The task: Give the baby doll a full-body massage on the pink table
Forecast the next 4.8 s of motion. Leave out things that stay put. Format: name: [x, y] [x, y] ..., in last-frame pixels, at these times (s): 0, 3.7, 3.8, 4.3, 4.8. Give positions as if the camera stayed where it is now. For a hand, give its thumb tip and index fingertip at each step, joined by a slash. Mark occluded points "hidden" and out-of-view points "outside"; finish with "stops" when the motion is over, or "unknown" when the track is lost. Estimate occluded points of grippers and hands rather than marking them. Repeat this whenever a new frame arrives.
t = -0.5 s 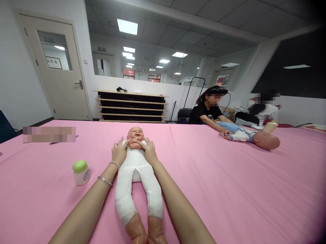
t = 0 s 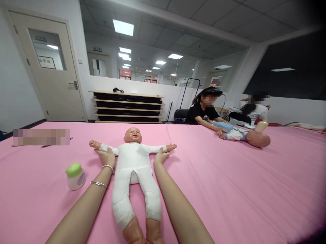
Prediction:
left hand: [109, 148]/[96, 148] [116, 134]/[114, 128] [133, 142]/[137, 137] [111, 137]/[107, 131] [112, 141]/[99, 134]

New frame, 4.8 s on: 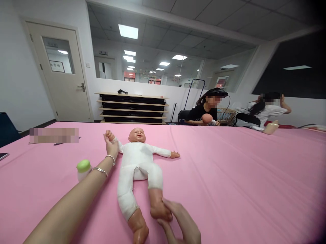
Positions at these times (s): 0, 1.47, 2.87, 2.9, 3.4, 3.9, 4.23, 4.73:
left hand: [118, 141]/[106, 134] [119, 140]/[111, 131] [118, 192]/[119, 180] [121, 202]/[124, 187] unknown
right hand: [162, 213]/[162, 199] [167, 208]/[169, 198] [186, 202]/[176, 199] [184, 197]/[175, 195] [172, 149]/[168, 144] [158, 133]/[162, 129] [137, 144]/[136, 137] [167, 139]/[167, 137]

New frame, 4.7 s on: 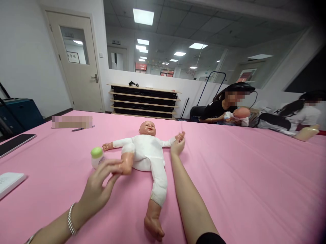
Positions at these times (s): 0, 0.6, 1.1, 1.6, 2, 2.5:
left hand: [116, 173]/[121, 171] [114, 210]/[123, 200] [130, 148]/[133, 147] [115, 184]/[121, 180] [117, 210]/[127, 205] [130, 149]/[135, 149]
right hand: [179, 136]/[178, 133] [189, 138]/[190, 138] [146, 139]/[143, 136] [182, 139]/[182, 138] [185, 141]/[185, 138] [145, 132]/[146, 129]

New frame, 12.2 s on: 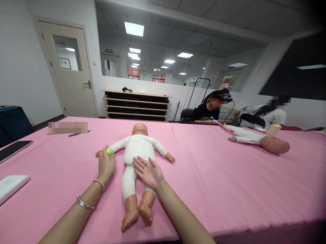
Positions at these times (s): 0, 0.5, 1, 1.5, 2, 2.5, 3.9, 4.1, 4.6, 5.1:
left hand: [114, 153]/[107, 144] [150, 173]/[147, 155] [142, 138]/[143, 133] [132, 138]/[133, 135] [143, 144]/[141, 138] [141, 145]/[139, 138] [134, 150]/[135, 143] [137, 165]/[140, 155] [137, 194]/[145, 192] [142, 160]/[146, 153]

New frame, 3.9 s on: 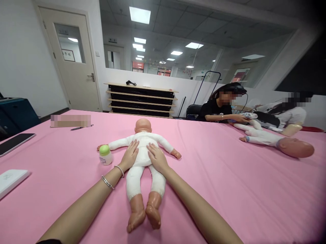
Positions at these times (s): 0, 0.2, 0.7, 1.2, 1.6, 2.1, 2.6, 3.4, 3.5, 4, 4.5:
left hand: [138, 148]/[138, 141] [141, 165]/[144, 154] [140, 199]/[149, 197] [146, 160]/[150, 152] [145, 152]/[146, 148] [139, 161]/[142, 151] [146, 152]/[149, 144] [140, 145]/[141, 143] [145, 151]/[147, 144] [136, 157]/[139, 152] [143, 144]/[144, 137]
right hand: [145, 154]/[144, 146] [151, 176]/[146, 161] [158, 201]/[148, 192] [147, 158]/[143, 148] [152, 156]/[152, 145] [152, 163]/[151, 152] [145, 154]/[141, 145] [155, 146]/[151, 145] [148, 151]/[144, 149] [157, 160]/[153, 154] [152, 146]/[150, 139]

